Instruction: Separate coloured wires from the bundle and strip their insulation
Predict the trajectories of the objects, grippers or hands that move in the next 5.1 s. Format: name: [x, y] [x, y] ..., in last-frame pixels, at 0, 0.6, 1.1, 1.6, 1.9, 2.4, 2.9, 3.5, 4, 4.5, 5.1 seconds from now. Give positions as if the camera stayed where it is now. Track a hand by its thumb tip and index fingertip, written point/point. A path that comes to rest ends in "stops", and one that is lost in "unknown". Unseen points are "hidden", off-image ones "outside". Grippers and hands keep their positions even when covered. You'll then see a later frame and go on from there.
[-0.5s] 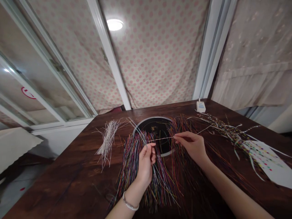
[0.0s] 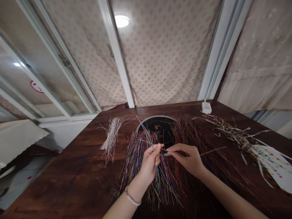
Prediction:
small bunch of thin, mostly white wires: [157, 148] [145, 151] [141, 152] [147, 150] [143, 151] [143, 149] [142, 148] [149, 151] [153, 148] [148, 143] [161, 151]
left hand: [161, 146]/[163, 147] [160, 147]/[159, 148] [156, 145]/[155, 149] [166, 150]/[164, 152] [152, 143]/[151, 145] [156, 144]/[155, 145] [151, 141]/[156, 145] [156, 143]/[162, 143] [158, 145]/[162, 143] [152, 142]/[155, 141] [169, 152]/[176, 157]
right hand: [172, 154]/[169, 153] [171, 149]/[170, 148] [171, 150]/[166, 145] [179, 141]/[176, 142] [168, 161]/[167, 164] [194, 131]/[192, 132] [203, 126]/[200, 122] [166, 163]/[156, 162] [170, 162]/[159, 161] [188, 136]/[184, 131] [173, 149]/[169, 148]

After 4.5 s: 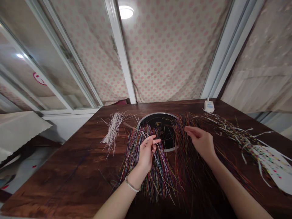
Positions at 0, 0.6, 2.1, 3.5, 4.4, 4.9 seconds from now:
small bunch of thin, mostly white wires: [148, 139] [162, 146] [164, 147] stops
left hand: [153, 138]/[156, 136] [169, 147]/[176, 153] [170, 148]/[175, 156] [172, 150]/[176, 158] [172, 150]/[175, 160] [170, 148]/[173, 157]
right hand: [189, 133]/[185, 129] [174, 145]/[170, 144] [175, 145]/[170, 143] [175, 140]/[171, 142] [194, 129]/[195, 132] [199, 128]/[197, 124]

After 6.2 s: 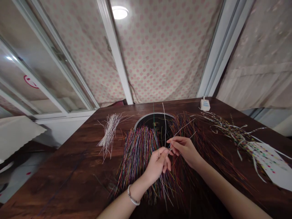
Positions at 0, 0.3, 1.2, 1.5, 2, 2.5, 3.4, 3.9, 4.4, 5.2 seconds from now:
small bunch of thin, mostly white wires: [167, 149] [167, 148] [167, 148] [167, 148] [167, 147] [164, 146] [162, 148] [154, 144] [145, 140] [167, 150]
left hand: [168, 149]/[173, 156] [168, 149]/[173, 155] [168, 149]/[173, 154] [168, 149]/[174, 154] [169, 150]/[174, 155] [158, 143]/[162, 146] [165, 147]/[165, 150] [153, 140]/[151, 145] [141, 136]/[138, 145] [166, 147]/[164, 153]
right hand: [171, 141]/[168, 142] [178, 134]/[174, 133] [174, 137]/[169, 137] [175, 137]/[171, 138] [169, 144]/[168, 147] [170, 143]/[171, 148] [164, 152]/[167, 156] [171, 143]/[171, 145] [194, 127]/[195, 130] [174, 135]/[173, 131]

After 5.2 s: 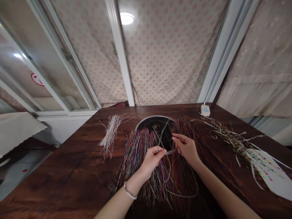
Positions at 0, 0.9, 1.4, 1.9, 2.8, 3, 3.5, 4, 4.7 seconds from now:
small bunch of thin, mostly white wires: [167, 152] [183, 161] [164, 149] [172, 151] [189, 142] [180, 150] [176, 146] [192, 141] [181, 147]
left hand: [167, 150]/[164, 155] [184, 169]/[181, 175] [167, 150]/[165, 157] [173, 156]/[171, 163] [164, 149]/[168, 155] [165, 149]/[169, 156] [172, 154]/[176, 165] [174, 162]/[175, 150] [176, 160]/[186, 166]
right hand: [175, 138]/[173, 135] [204, 129]/[204, 125] [169, 146]/[164, 145] [172, 147]/[173, 145] [190, 132]/[190, 138] [177, 139]/[179, 143] [172, 141]/[173, 147] [184, 134]/[183, 133] [179, 139]/[179, 140]

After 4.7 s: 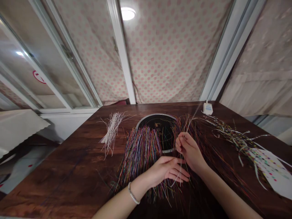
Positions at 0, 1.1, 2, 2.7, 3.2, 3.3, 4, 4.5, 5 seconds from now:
small bunch of thin, mostly white wires: [182, 146] [179, 144] [180, 143] [171, 140] [179, 142] [179, 142] [180, 140] [180, 138] [178, 135]
left hand: [177, 159]/[187, 164] [175, 157]/[180, 160] [171, 156]/[173, 159] [166, 148]/[169, 152] [168, 150]/[171, 155] [168, 150]/[171, 155] [167, 148]/[171, 155] [164, 145]/[167, 151] [155, 140]/[157, 145]
right hand: [180, 138]/[181, 139] [180, 139]/[176, 140] [189, 134]/[184, 133] [168, 149]/[163, 146] [171, 145]/[169, 148] [173, 143]/[171, 147] [191, 132]/[187, 134] [204, 129]/[201, 130] [211, 127]/[209, 129]

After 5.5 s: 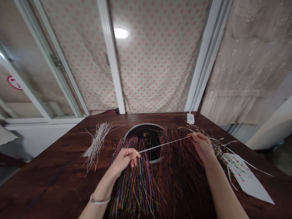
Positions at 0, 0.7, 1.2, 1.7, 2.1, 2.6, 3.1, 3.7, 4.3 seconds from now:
small bunch of thin, mostly white wires: [163, 145] [161, 141] [162, 150] [163, 151] [162, 145] [161, 140] [161, 149] [159, 148] [162, 156]
left hand: [139, 153]/[141, 159] [141, 155]/[144, 160] [139, 160]/[140, 165] [141, 160]/[141, 168] [142, 158]/[144, 163] [145, 160]/[147, 164] [147, 156]/[156, 162] [148, 155]/[146, 166] [153, 163]/[153, 174]
right hand: [193, 135]/[192, 136] [193, 133]/[191, 133] [190, 134]/[191, 138] [191, 134]/[193, 137] [188, 134]/[188, 131] [190, 134]/[189, 131] [182, 138]/[181, 135] [178, 139]/[178, 136] [158, 162]/[156, 162]

